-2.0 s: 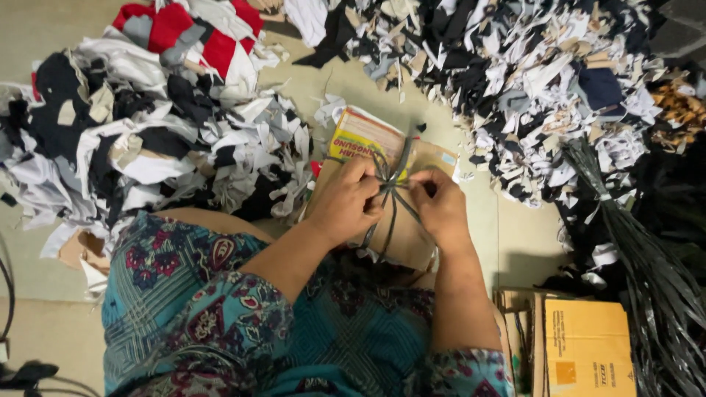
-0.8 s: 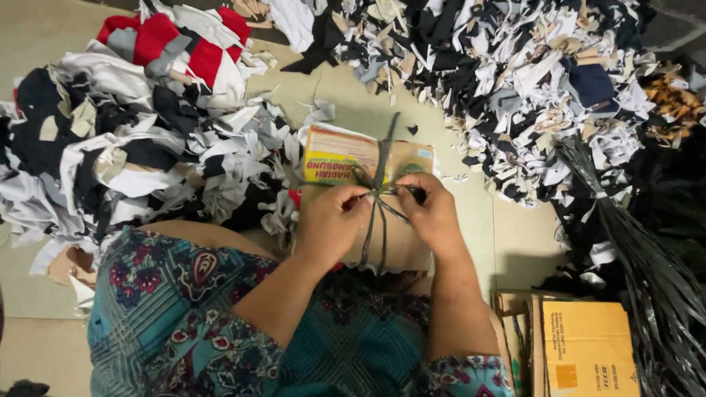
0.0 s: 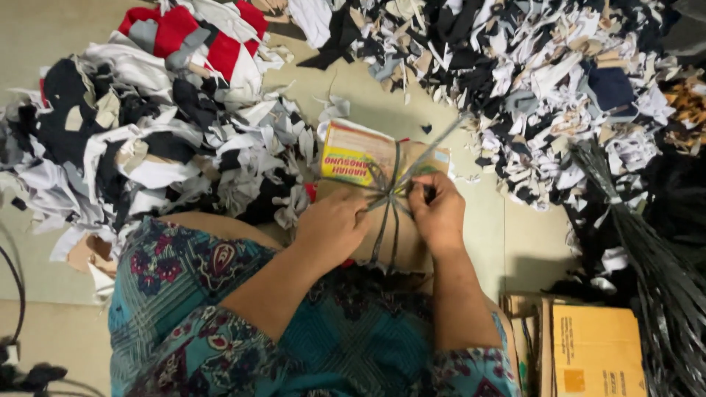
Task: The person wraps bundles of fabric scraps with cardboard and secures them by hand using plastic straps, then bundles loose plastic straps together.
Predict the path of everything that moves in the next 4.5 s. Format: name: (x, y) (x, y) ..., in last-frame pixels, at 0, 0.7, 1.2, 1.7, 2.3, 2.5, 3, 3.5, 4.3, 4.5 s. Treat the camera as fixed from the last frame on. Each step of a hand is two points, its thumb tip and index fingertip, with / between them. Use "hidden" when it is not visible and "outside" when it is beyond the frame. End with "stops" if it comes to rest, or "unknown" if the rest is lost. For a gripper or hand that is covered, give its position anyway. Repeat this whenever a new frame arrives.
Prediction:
cardboard-wrapped bundle of fabric scraps: (381, 196) (384, 201) (387, 200) (384, 200) (382, 200) (380, 202) (384, 203) (383, 203) (25, 122) outside
knotted black plastic strap: (390, 193) (400, 194) (421, 194) (421, 193) (430, 190) (423, 187) (410, 191) (393, 192) (170, 146) outside
left hand: (364, 211)/(364, 211) (400, 190)/(392, 168) (414, 205)/(407, 183) (409, 196)/(403, 184) (409, 187)/(404, 185) (406, 195)/(402, 182) (404, 199)/(403, 184) (326, 166)/(312, 168) outside outside
right hand: (417, 187)/(415, 182) (399, 229)/(422, 221) (460, 192)/(449, 188) (435, 210)/(439, 190) (458, 194)/(459, 174) (434, 187)/(442, 176) (413, 200)/(412, 193) (425, 193)/(463, 177) (272, 86)/(240, 25) outside

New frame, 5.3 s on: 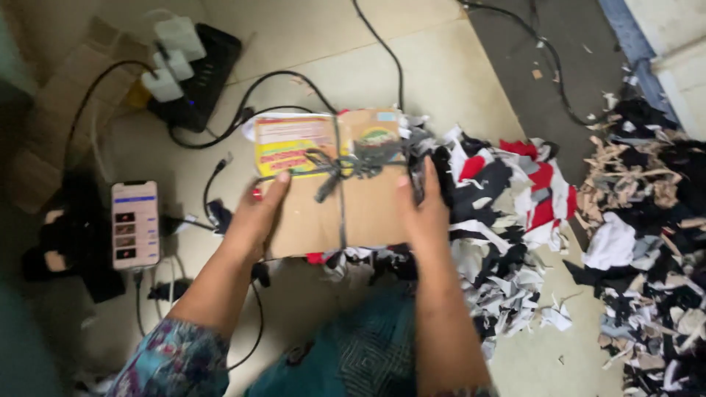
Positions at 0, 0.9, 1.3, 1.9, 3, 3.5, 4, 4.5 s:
cardboard-wrapped bundle of fabric scraps: (334, 182) (381, 237) stops
knotted black plastic strap: (342, 165) (349, 180) (349, 180) (349, 180) (349, 180) (349, 180) hidden hidden
cardboard stack with yellow top sheet: outside outside outside outside outside (505, 293) (477, 283) (480, 279)
left hand: (304, 173)/(274, 173) outside/(504, 372) (445, 338)/(439, 328) outside outside (513, 309)/(501, 263) (534, 388)/(544, 345) outside
right hand: (401, 183)/(425, 161) (476, 396)/(496, 370) outside outside outside (542, 365)/(560, 362) (500, 370)/(514, 359) outside

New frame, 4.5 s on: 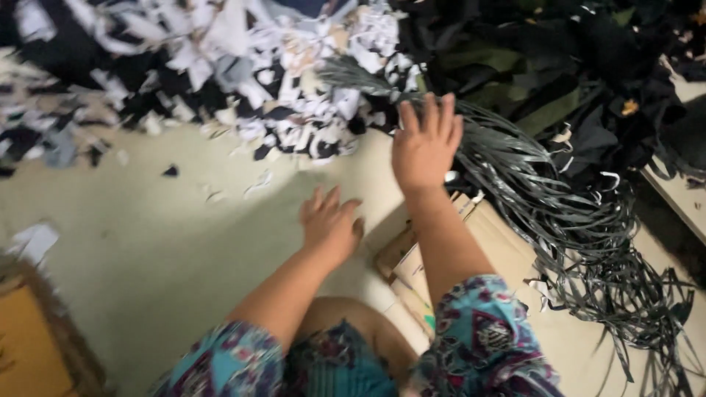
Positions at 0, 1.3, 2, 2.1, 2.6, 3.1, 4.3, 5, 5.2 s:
bunch of black plastic straps: (518, 182) outside outside outside (108, 396) (136, 381) (164, 347) stops
single black plastic strap: hidden hidden hidden hidden hidden hidden (67, 318) (24, 299) outside
left hand: (361, 217)/(358, 200) (11, 395)/(60, 347) (86, 357)/(105, 324) (73, 361)/(100, 327) (93, 351)/(103, 333) (91, 349)/(110, 332) (111, 382)/(114, 344) outside (34, 392)/(121, 344)
right hand: (399, 135)/(403, 104) outside/(71, 394) (84, 350)/(75, 348) (81, 362)/(69, 355) (105, 343)/(95, 340) (118, 327)/(116, 331) (88, 337)/(74, 331) (187, 257)/(190, 264) (88, 361)/(95, 356)

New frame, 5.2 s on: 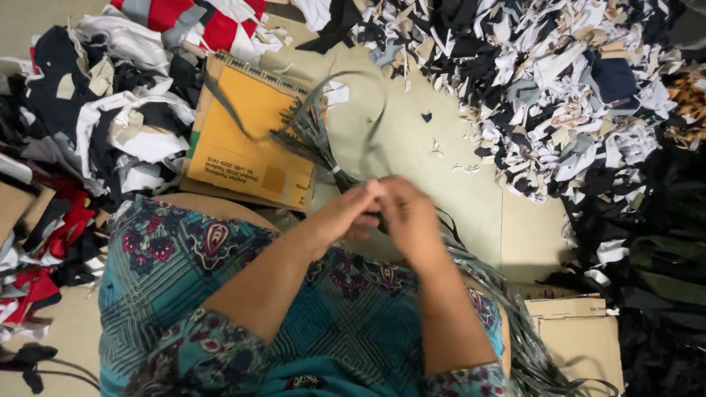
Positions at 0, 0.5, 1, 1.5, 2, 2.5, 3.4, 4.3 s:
bunch of black plastic straps: (447, 245) (401, 217) (420, 217) (438, 213) (344, 170) (353, 211) (472, 306) (598, 309)
single black plastic strap: (375, 121) (213, 120) (161, 120) (299, 158) (336, 92) (252, 121) (430, 192) (594, 267)
left hand: (375, 181)/(372, 193) (45, 115)/(65, 91) (244, 116)/(277, 118) (385, 223)/(391, 227) (253, 115)/(269, 96) (317, 146)/(327, 141) (477, 242)/(495, 233) (585, 343)/(589, 351)
right hand: (379, 188)/(374, 189) (436, 198)/(430, 194) (342, 195)/(361, 165) (441, 150)/(429, 146) (436, 156)/(420, 155) (410, 160)/(434, 146) (550, 279)/(533, 293) outside

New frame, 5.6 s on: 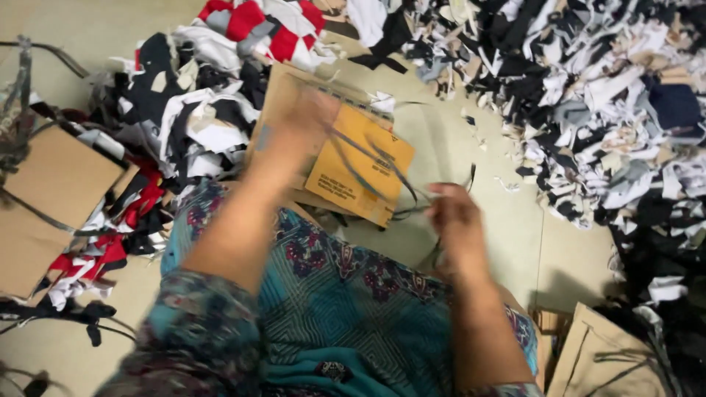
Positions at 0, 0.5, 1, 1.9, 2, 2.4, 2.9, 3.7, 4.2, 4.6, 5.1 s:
cardboard stack with yellow top sheet: (336, 152) (336, 152) (343, 153) (215, 40) stops
single black plastic strap: (397, 176) (433, 206) (442, 170) (428, 186) (412, 195) (431, 157) (444, 204) (410, 205) (431, 205) stops
single black plastic strap: hidden (52, 49) (52, 49) (52, 49) (52, 49) (52, 49) (52, 49) (52, 49) (52, 49) (406, 121) (497, 125)
left hand: (310, 110)/(320, 117) (234, 96)/(188, 96) (309, 115)/(267, 112) (275, 84)/(213, 83) (315, 89)/(294, 89) (266, 65)/(272, 70) (265, 73)/(285, 68) (295, 118)/(295, 126) (250, 101)/(222, 83) (414, 216)/(427, 199) (437, 233)/(423, 234)
right hand: (454, 191)/(432, 188) (460, 192)/(442, 195) (397, 179)/(386, 181) (461, 153)/(454, 144) (441, 151)/(435, 141) (516, 211)/(499, 198) (645, 263)/(649, 260) (438, 222)/(438, 214) (382, 217)/(382, 212) (436, 171)/(419, 167) (492, 183)/(479, 184)

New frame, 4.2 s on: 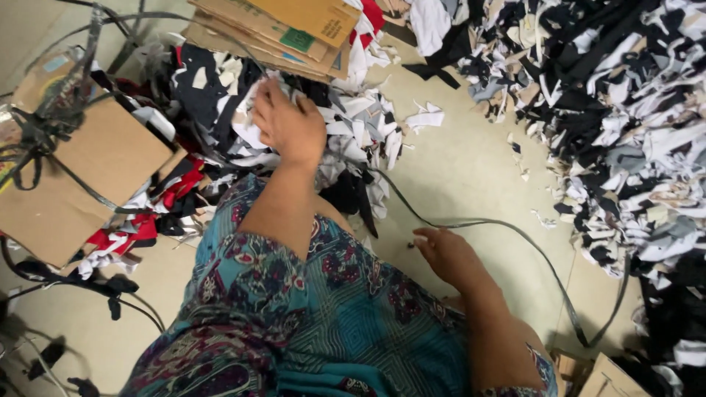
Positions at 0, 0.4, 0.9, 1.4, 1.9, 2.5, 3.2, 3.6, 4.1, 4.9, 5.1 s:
single black plastic strap: (99, 28) (513, 186) (580, 196) (571, 189) (531, 179) (466, 206) (489, 209) (490, 215) (439, 202) (458, 199) (459, 200)
left hand: (302, 101)/(278, 78) (456, 247)/(473, 232) (475, 267)/(454, 261) (562, 63)/(551, 77) (491, 209)/(469, 209) (410, 309)/(408, 300) (457, 305)/(445, 307) (462, 312)/(439, 314) (427, 313)/(412, 301) (399, 261)/(378, 254) (391, 249)/(373, 248)
right hand: (416, 238)/(414, 231) (486, 205)/(467, 196) (539, 223)/(524, 222) (527, 241)/(510, 237) (509, 227)/(497, 233) (476, 251)/(474, 251) (483, 234)/(486, 224) (487, 238)/(499, 224) (448, 270)/(454, 231) (460, 255)/(450, 230) (461, 252)/(460, 239)

